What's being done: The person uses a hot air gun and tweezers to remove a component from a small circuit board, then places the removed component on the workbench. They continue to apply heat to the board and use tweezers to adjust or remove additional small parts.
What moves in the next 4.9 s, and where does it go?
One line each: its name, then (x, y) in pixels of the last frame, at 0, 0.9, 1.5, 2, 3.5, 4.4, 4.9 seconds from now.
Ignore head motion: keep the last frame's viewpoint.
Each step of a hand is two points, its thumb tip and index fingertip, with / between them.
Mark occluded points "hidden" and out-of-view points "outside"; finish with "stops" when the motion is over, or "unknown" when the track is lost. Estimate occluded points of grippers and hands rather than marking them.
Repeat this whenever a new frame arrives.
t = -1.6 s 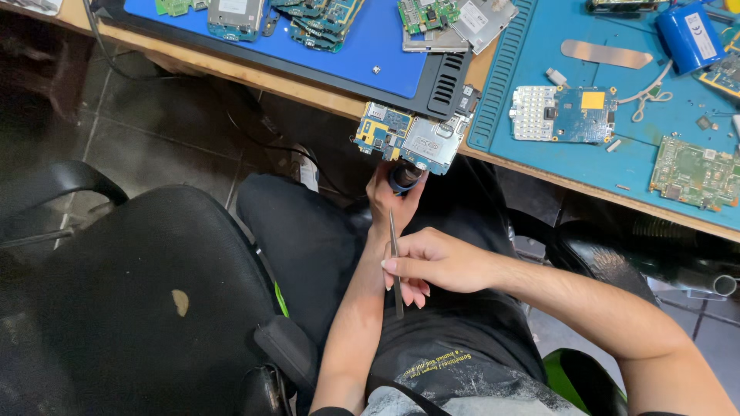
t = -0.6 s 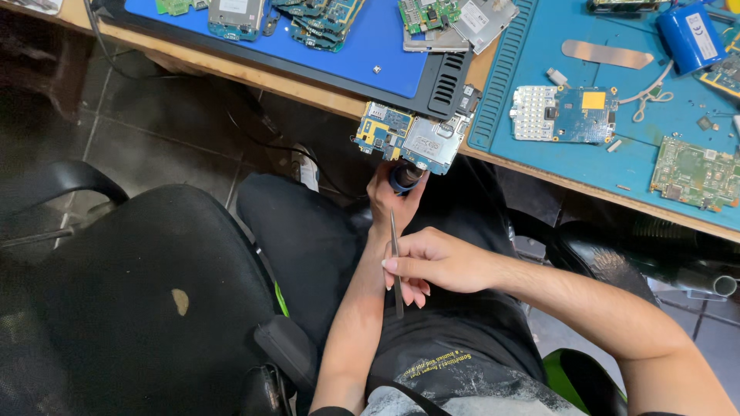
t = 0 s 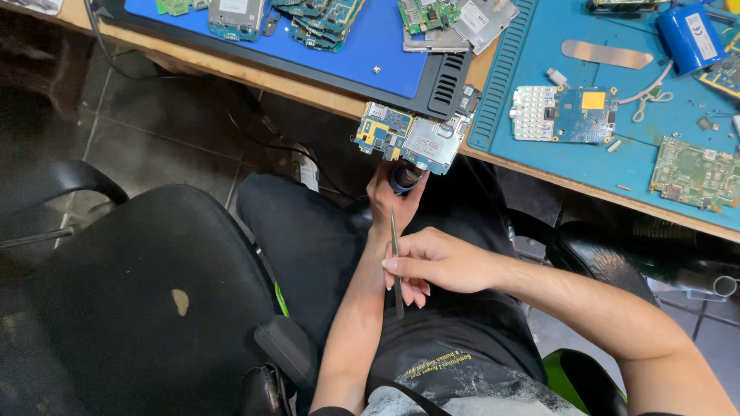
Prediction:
metal tweezers: (397, 265) (397, 265) (397, 263) (403, 234) (406, 232) (396, 270) (398, 268)
right hand: (385, 267)/(389, 288) (386, 266)/(391, 288) (385, 265)/(390, 287) (394, 229)/(392, 256) (399, 226)/(395, 253) (386, 270)/(391, 293) (387, 267)/(392, 290)

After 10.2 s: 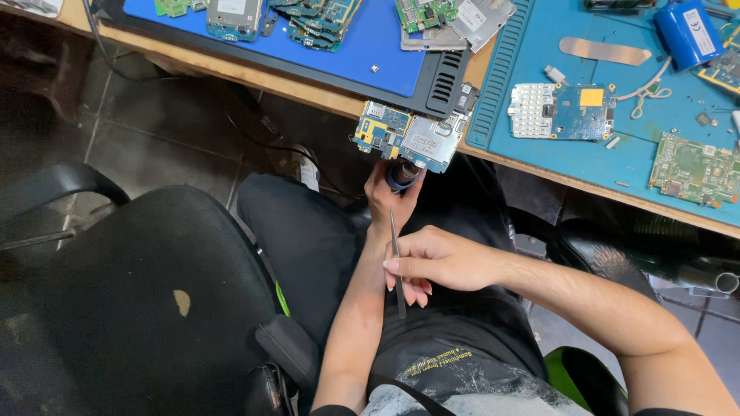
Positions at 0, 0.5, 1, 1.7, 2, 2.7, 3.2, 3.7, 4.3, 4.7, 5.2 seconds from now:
metal tweezers: (397, 266) (397, 257) (404, 228) (405, 225) (405, 225) (403, 225) (387, 290) (361, 297) (363, 290) stops
right hand: (386, 266)/(392, 288) (385, 258)/(396, 282) (399, 224)/(387, 245) (399, 220)/(389, 242) (399, 220)/(390, 243) (399, 221)/(390, 243) (379, 292)/(389, 312) (355, 302)/(370, 316) (358, 296)/(369, 311) stops

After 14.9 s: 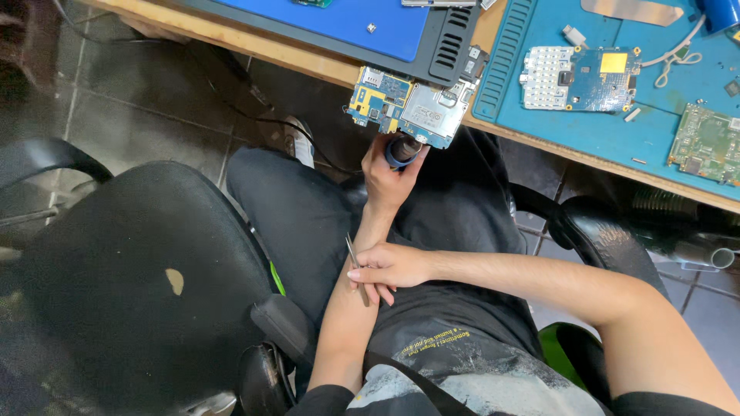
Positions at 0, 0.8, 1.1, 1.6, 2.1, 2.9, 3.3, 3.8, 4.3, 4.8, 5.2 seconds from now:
metal tweezers: (357, 270) (391, 207) (394, 207) stops
right hand: (351, 277)/(358, 291) (386, 191)/(383, 231) (387, 188)/(384, 232) (391, 181)/(385, 221) stops

